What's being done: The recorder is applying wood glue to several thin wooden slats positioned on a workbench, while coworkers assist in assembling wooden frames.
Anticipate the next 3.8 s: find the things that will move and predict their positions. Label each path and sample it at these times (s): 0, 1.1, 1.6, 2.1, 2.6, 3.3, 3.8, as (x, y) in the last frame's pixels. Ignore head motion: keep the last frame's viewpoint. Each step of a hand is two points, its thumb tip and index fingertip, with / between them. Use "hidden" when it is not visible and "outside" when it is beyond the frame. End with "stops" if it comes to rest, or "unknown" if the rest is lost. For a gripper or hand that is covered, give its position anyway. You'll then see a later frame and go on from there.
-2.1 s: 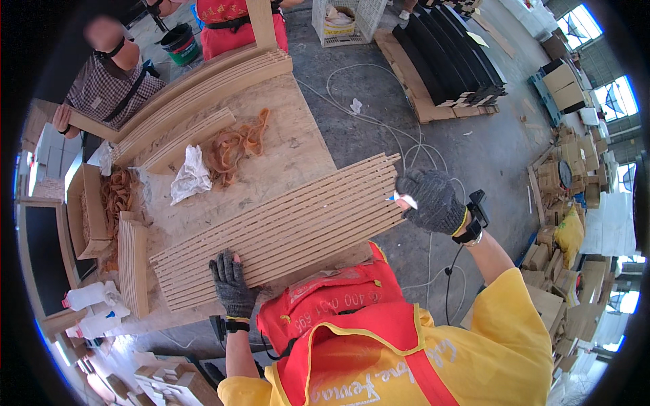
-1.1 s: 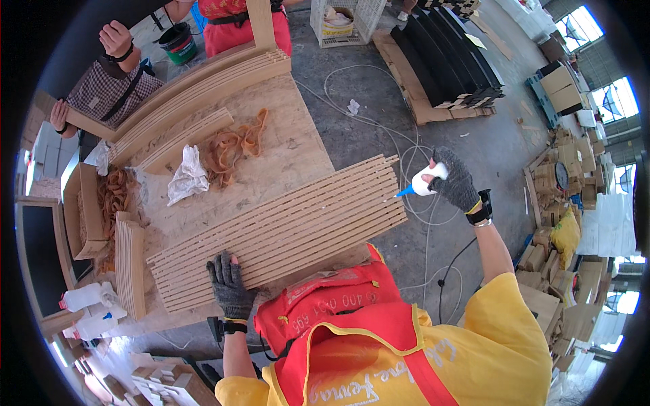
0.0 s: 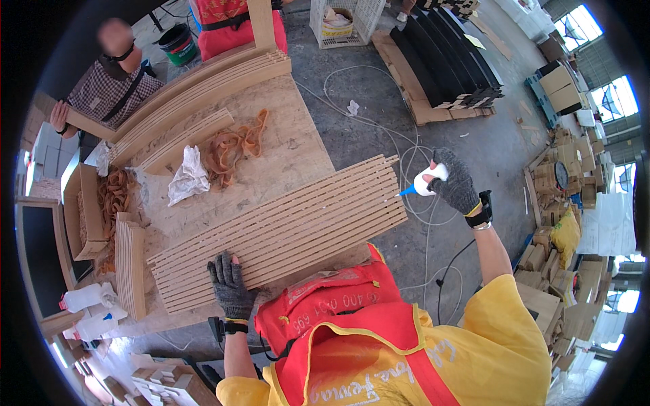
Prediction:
white glue bottle with blue nozzle: (430, 180) (384, 214) (227, 266) (189, 284) (166, 299) (193, 285) (183, 290)
left hand: (257, 284)/(236, 257) (273, 281)/(247, 249) (188, 301)/(167, 297) (184, 291)/(187, 287) stops
right hand: (426, 179)/(435, 167) (381, 218)/(383, 203) (227, 256)/(232, 246) (186, 278)/(191, 271) (166, 299)/(161, 290) (190, 281)/(195, 271) (181, 288)/(183, 280)

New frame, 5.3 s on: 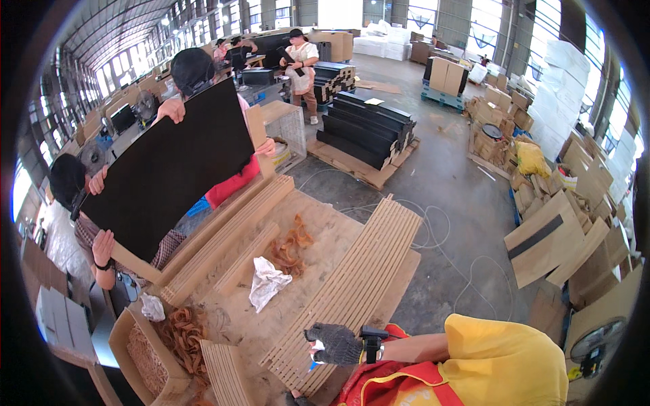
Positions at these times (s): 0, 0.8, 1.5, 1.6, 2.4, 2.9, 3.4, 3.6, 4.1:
white glue bottle with blue nozzle: (319, 350) (352, 306) (386, 252) (390, 245) (405, 223) (412, 211) (420, 198) stops
left hand: (293, 392)/(297, 393) outside/(275, 405) (284, 386)/(275, 384) (284, 383)/(275, 381) (334, 335)/(313, 330) (368, 310)/(351, 296) stops
right hand: (313, 354)/(314, 340) (348, 309)/(348, 298) (383, 254)/(383, 244) (387, 247)/(388, 237) (404, 223)/(401, 210) (409, 210)/(410, 200) (416, 196)/(416, 187) stops

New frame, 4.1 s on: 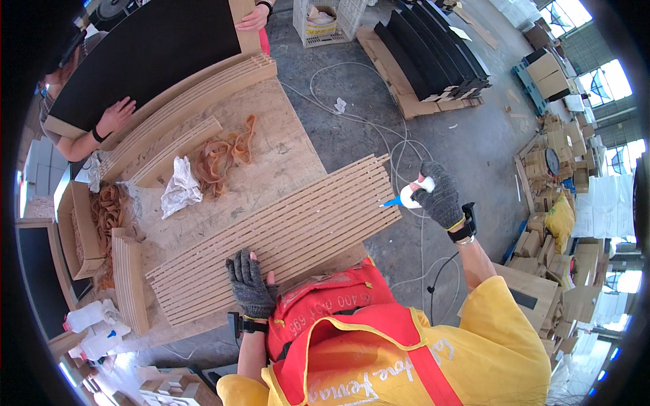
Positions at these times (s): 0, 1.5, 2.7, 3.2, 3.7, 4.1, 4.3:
white glue bottle with blue nozzle: (415, 193) hidden (233, 278) (240, 277) (228, 288) (229, 286) (230, 281)
left hand: (270, 273)/(253, 253) (281, 270)/(260, 253) (177, 310)/(172, 303) (200, 320)/(185, 300) (189, 323)/(179, 309) (191, 313)/(182, 295) (184, 304)/(175, 286)
right hand: (412, 188)/(422, 178) (367, 218)/(364, 210) (233, 271)/(238, 269) (240, 279)/(239, 263) (230, 292)/(222, 275) (231, 285)/(227, 272) (234, 279)/(228, 267)

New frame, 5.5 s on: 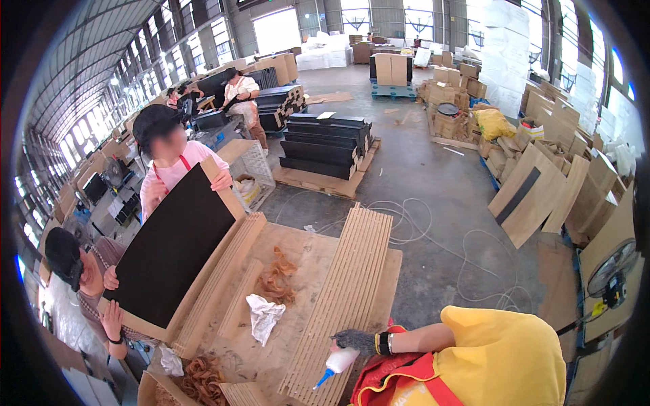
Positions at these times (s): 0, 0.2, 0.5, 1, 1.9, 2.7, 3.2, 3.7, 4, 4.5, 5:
white glue bottle with blue nozzle: (342, 358) (343, 358) (343, 358) (343, 358) (343, 360) (341, 364) (339, 370) (334, 376) (327, 392) (320, 391) (326, 384)
left hand: (326, 380)/(309, 377) (327, 380)/(310, 377) (327, 381)/(311, 378) (328, 382)/(312, 379) (331, 391)/(315, 388) (333, 404)/(323, 402) (332, 403)/(325, 401) stops
right hand: (340, 350)/(332, 345) (340, 351)/(334, 346) (338, 348)/(332, 343) (337, 348)/(330, 343) (341, 352)/(334, 348) (332, 357)/(338, 351) (331, 366)/(336, 355) (334, 378)/(326, 365) (326, 396)/(315, 388) (319, 396)/(306, 387) (331, 389)/(311, 380)

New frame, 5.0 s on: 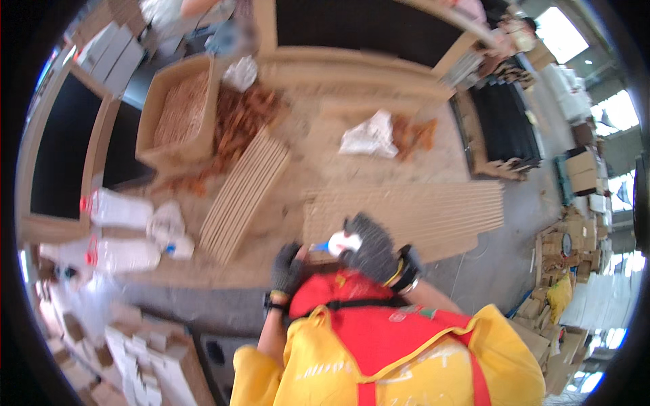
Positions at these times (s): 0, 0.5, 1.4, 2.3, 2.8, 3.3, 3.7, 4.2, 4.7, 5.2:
white glue bottle with blue nozzle: (344, 244) (343, 250) (341, 250) (339, 251) (358, 249) (354, 249) (364, 246) (380, 244) (407, 239) (441, 233)
left hand: (301, 252)/(300, 251) (303, 255)/(301, 250) (304, 254)/(300, 249) (304, 254)/(300, 249) (304, 253)/(300, 248) (304, 253)/(300, 248) (304, 253)/(299, 248) (300, 253)/(298, 249) (307, 256)/(286, 244) (382, 257)/(372, 225)
right hand: (339, 251)/(342, 226) (340, 255)/(342, 236) (338, 259)/(342, 244) (337, 259)/(336, 244) (354, 254)/(358, 238) (351, 253)/(353, 236) (359, 248)/(367, 233) (376, 246)/(384, 232) (403, 240)/(411, 227) (438, 234)/(444, 221)

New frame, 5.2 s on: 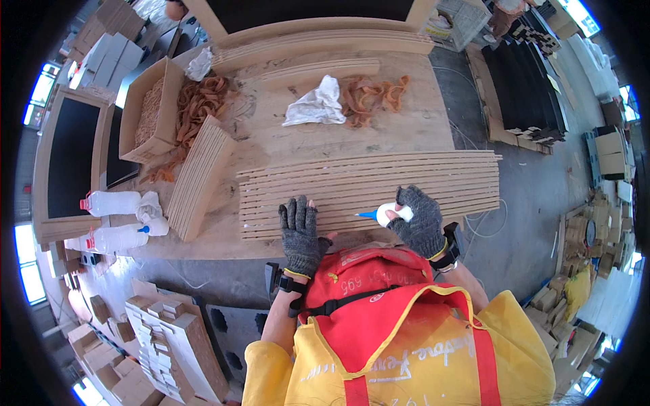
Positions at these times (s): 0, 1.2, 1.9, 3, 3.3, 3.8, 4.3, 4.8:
white glue bottle with blue nozzle: (393, 214) (498, 201) (515, 200) (519, 196) (517, 196) (512, 193) (353, 212) (289, 223)
left hand: (334, 235)/(312, 200) (370, 231)/(357, 201) (365, 234)/(354, 205) (366, 232)/(353, 203) (365, 232)/(353, 203) (377, 230)/(365, 202) (262, 246)/(247, 244) (255, 233)/(257, 229)
right hand: (389, 215)/(397, 200) (495, 199)/(503, 191) (514, 198)/(521, 192) (517, 196)/(524, 184) (516, 195)/(521, 184) (513, 193)/(516, 182) (355, 201)/(367, 196) (286, 219)/(297, 211)

